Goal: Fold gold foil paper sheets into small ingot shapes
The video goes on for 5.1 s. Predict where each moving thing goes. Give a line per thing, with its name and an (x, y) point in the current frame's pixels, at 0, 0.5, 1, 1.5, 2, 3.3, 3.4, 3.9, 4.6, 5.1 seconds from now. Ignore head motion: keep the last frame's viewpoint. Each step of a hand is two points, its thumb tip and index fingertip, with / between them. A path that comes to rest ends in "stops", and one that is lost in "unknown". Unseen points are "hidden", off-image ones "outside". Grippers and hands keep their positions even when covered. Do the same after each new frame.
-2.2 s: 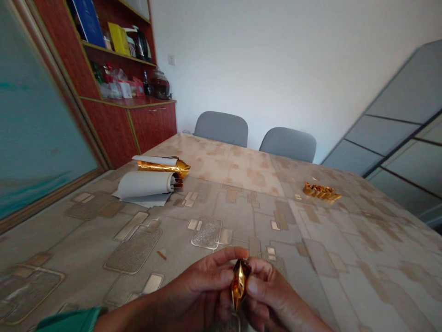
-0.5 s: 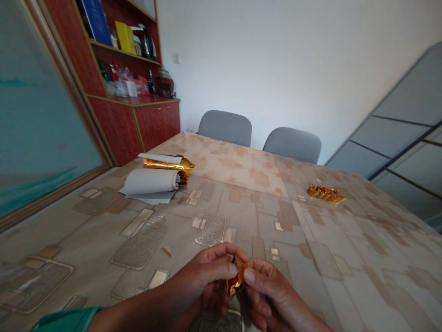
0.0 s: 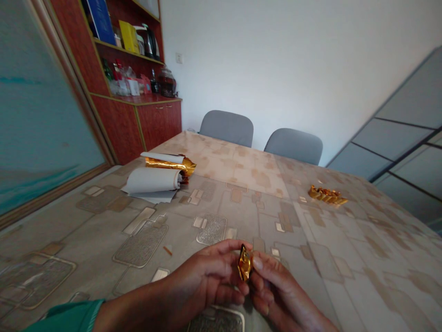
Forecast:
small folded gold foil ingot: (244, 263) (240, 259) (235, 253) (243, 249) (245, 256) (241, 271) (242, 271) (242, 271) (245, 267) (249, 276)
left hand: (241, 274)/(249, 254) (248, 281)/(247, 247) (245, 273)/(242, 242) (242, 264)/(245, 254) (240, 266)/(244, 250) (240, 250)/(237, 258) (240, 251)/(237, 255) (239, 255)/(232, 260) (246, 284)/(252, 257) (241, 271)/(251, 257)
right hand: (255, 261)/(254, 279) (254, 259)/(249, 255) (236, 284)/(236, 260) (246, 254)/(239, 249) (238, 264)/(242, 253) (251, 275)/(247, 270) (252, 273)/(248, 271) (251, 278)/(234, 269) (257, 273)/(235, 265) (260, 281)/(233, 271)

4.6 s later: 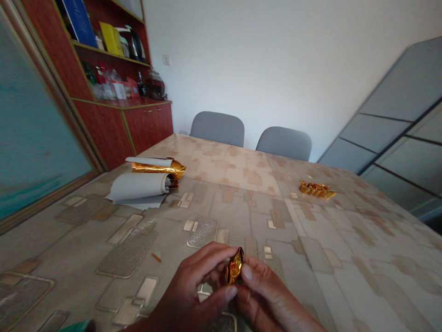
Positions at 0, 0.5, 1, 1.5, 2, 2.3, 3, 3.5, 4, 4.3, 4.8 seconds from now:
small folded gold foil ingot: (235, 267) (237, 276) (229, 287) (227, 287) (226, 282) (225, 282) (226, 254) (226, 258) (228, 261) (228, 262) (228, 258)
left hand: (236, 285)/(242, 257) (230, 272)/(242, 256) (233, 284)/(243, 270) (235, 295)/(236, 272) (232, 287)/(234, 270) (235, 274)/(235, 267) (234, 275)/(233, 243) (234, 277)/(235, 252) (228, 282)/(235, 270) (225, 283)/(235, 270) (227, 278)/(231, 268)
right hand: (244, 273)/(225, 266) (246, 281)/(221, 272) (242, 293)/(222, 298) (234, 289)/(218, 291) (235, 284)/(223, 296) (234, 284)/(223, 293) (244, 260)/(234, 252) (237, 280)/(230, 262) (234, 280)/(229, 261) (233, 280)/(228, 258) (238, 278)/(232, 273)

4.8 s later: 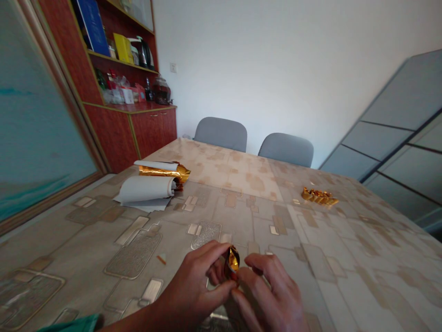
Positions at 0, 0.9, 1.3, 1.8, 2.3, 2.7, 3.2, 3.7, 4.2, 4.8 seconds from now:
small folded gold foil ingot: (232, 262) (270, 227) (298, 194) stops
left hand: (230, 283)/(235, 273) (223, 277)/(237, 259) (217, 275)/(236, 265) unknown
right hand: (243, 282)/(236, 277) (269, 231)/(266, 227) (291, 198)/(295, 193) (296, 191)/(300, 185) (315, 185)/(321, 183) (266, 213)/(269, 223) (235, 256)/(237, 267) (232, 253)/(234, 264) (208, 216)/(212, 212) (192, 218)/(194, 215)

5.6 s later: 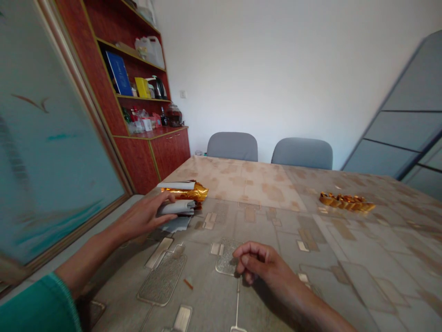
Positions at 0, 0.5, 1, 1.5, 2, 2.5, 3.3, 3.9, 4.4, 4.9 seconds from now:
gold foil sheet with white back: hidden hidden hidden hidden (181, 194) (178, 192) (254, 265) (270, 305) (272, 292) (266, 308)
left hand: (176, 214)/(179, 202) (173, 213)/(183, 199) (161, 178)/(160, 169) (179, 190)/(177, 188) (175, 198)/(173, 201) (177, 192)/(173, 196) (263, 318)/(262, 303) outside (256, 296)/(263, 270) (261, 295)/(259, 308)

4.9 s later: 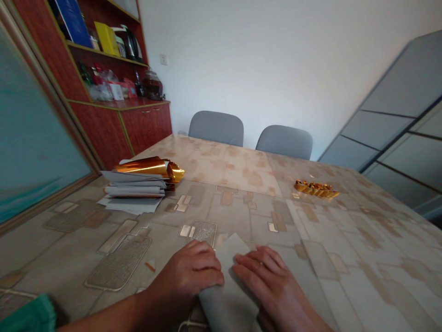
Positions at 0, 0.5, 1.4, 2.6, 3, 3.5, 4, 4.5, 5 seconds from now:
gold foil sheet with white back: (229, 286) (233, 280) (236, 271) (235, 267) stops
left hand: (224, 276)/(222, 286) (209, 286)/(212, 297) (206, 267)/(206, 278) (210, 263)/(202, 273) (213, 263)/(221, 268) (222, 282)/(241, 284) (218, 287)/(240, 283) (220, 302)/(237, 283) outside/(238, 281)
right hand: (247, 289)/(231, 279) (255, 310)/(254, 312) (261, 270)/(268, 285) (258, 262)/(266, 274) (259, 260)/(269, 271) (257, 269)/(248, 261) (256, 254)/(252, 249) (258, 260)/(259, 264) (260, 255)/(260, 270)

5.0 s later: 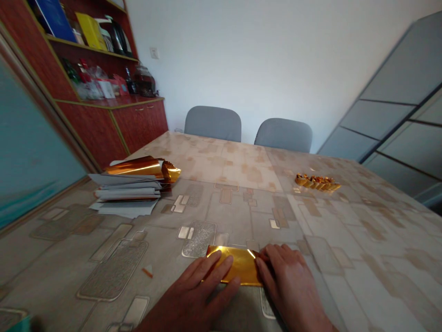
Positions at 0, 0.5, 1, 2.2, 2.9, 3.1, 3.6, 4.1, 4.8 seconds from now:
gold foil sheet with white back: (236, 266) (237, 266) (240, 264) (239, 266) (233, 261) (230, 257) (230, 263) (235, 282) (243, 287)
left hand: outside/(241, 282) outside/(240, 286) outside/(243, 283) (191, 311)/(215, 281) (219, 268)/(221, 272) (221, 267)/(223, 268) (221, 281)/(226, 279) (204, 307)/(219, 300) (208, 289)/(209, 299)
right hand: (263, 254)/(262, 268) (262, 254)/(262, 260) (243, 316)/(241, 282) (281, 315)/(267, 295) (241, 276)/(245, 284) (234, 267)/(238, 280) (229, 278)/(237, 287) (268, 310)/(252, 299) (230, 310)/(228, 314)

